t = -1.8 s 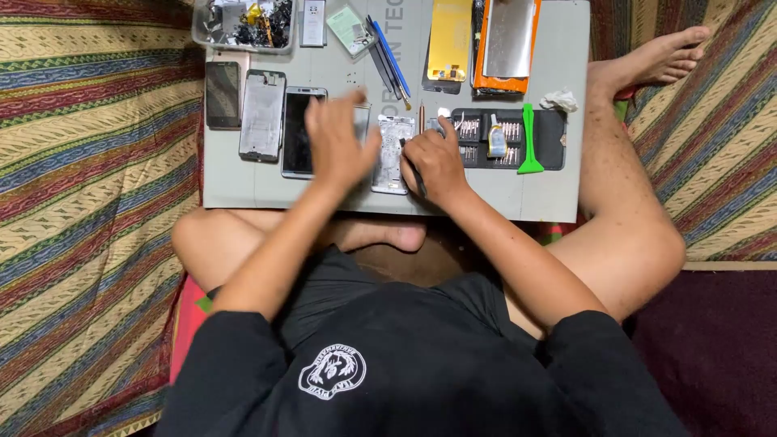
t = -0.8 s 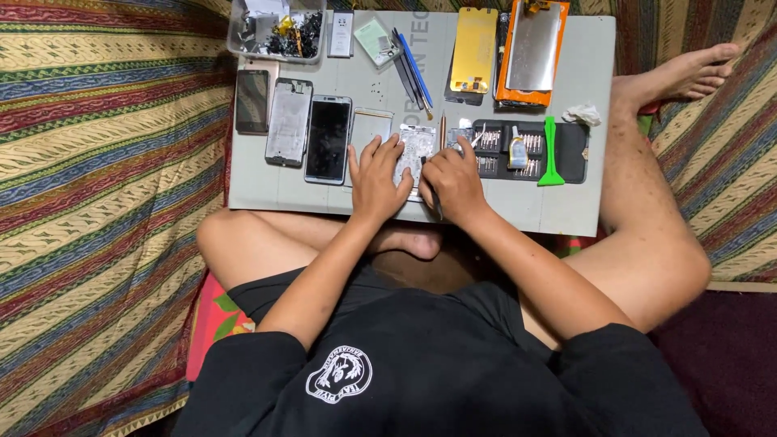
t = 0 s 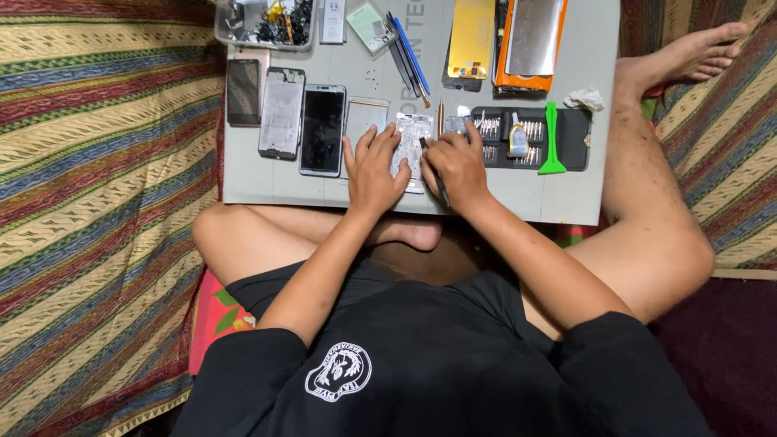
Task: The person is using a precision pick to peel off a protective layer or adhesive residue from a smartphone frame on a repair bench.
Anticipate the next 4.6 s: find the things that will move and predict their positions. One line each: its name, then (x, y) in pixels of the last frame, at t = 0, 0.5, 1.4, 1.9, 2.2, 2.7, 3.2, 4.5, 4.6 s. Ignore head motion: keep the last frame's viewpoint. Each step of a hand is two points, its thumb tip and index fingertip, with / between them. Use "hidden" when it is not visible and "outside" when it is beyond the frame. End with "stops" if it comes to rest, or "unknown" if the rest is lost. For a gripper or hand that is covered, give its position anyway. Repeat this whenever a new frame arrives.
black precision pick tool: (436, 175) (434, 168) (446, 124) (434, 132) (437, 127) (432, 132) (427, 142) (417, 157) (417, 158)
right hand: (422, 153)/(427, 157) (421, 144)/(425, 148) (425, 133)/(422, 123) (415, 135)/(414, 128) (418, 134)/(417, 125) (413, 136)/(412, 130) (410, 142)/(410, 137) (400, 145)/(402, 144) (400, 146)/(402, 145)

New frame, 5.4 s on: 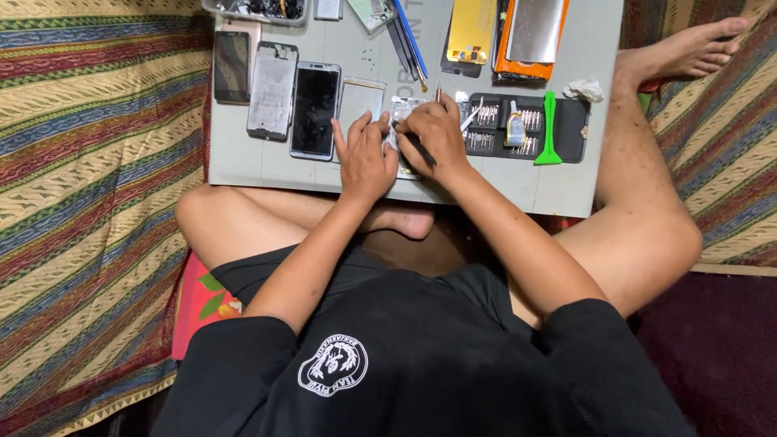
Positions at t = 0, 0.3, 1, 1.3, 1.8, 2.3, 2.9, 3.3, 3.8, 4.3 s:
black precision pick tool: (416, 144) (415, 147) (411, 159) (413, 149) (427, 157) (433, 164) (433, 165) (443, 158) (429, 169) (423, 166)
left hand: (387, 145)/(387, 132) (387, 145)/(388, 133) (382, 145)/(388, 133) (381, 143)/(389, 130) (390, 146)/(396, 127) (393, 147)/(398, 129) (403, 143)/(398, 129) (388, 141)/(399, 131) stops
right hand: (397, 134)/(400, 132) (398, 136)/(403, 135) (394, 143)/(399, 144) (400, 131)/(405, 135) (411, 139)/(415, 140) (420, 143)/(426, 149) (424, 141)/(427, 146) (430, 139)/(432, 144) (409, 158)/(412, 154) (407, 152)/(411, 153)

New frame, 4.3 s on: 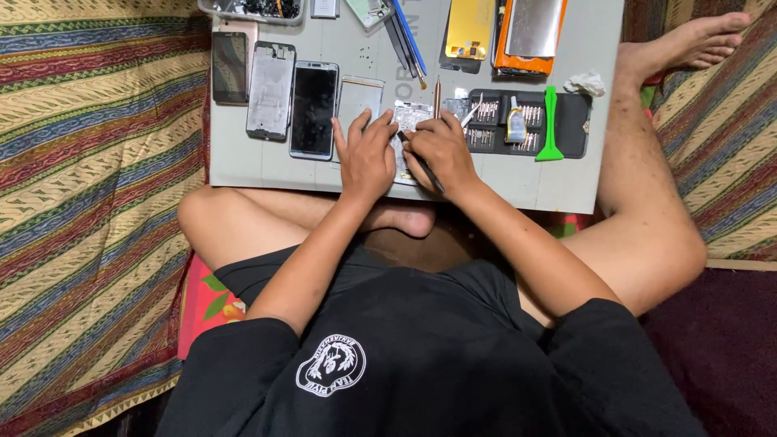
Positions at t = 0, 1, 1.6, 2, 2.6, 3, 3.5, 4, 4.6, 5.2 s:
black precision pick tool: (421, 163) (424, 146) (429, 148) (423, 147) (432, 161) (429, 157) (422, 155) (428, 164) stops
left hand: (384, 140)/(396, 129) (384, 138)/(388, 116) stops
right hand: (405, 149)/(408, 150) (407, 134)/(409, 133) (409, 135)/(412, 133) (404, 135)/(407, 133) (410, 147)/(413, 149) (411, 148)/(413, 143) (406, 143)/(409, 137) (412, 149)/(418, 148) (405, 144)/(410, 145) (408, 146)/(411, 145)

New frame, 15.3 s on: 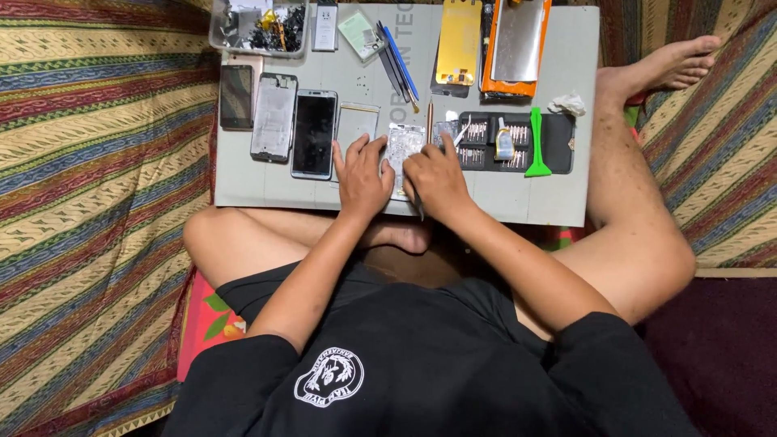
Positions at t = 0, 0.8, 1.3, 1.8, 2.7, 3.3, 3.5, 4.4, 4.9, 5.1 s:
black precision pick tool: (416, 197) (420, 188) (417, 197) (420, 186) (442, 181) (424, 173) (422, 169) (423, 155) (426, 144) (422, 137)
right hand: (406, 173)/(411, 173) (409, 162)/(414, 160) (408, 172)/(413, 169) (408, 177)/(412, 152) (433, 175)/(423, 156) (413, 176)/(412, 161) (410, 182)/(414, 162) (435, 168)/(432, 157) (443, 150)/(432, 143) (439, 142)/(427, 138)

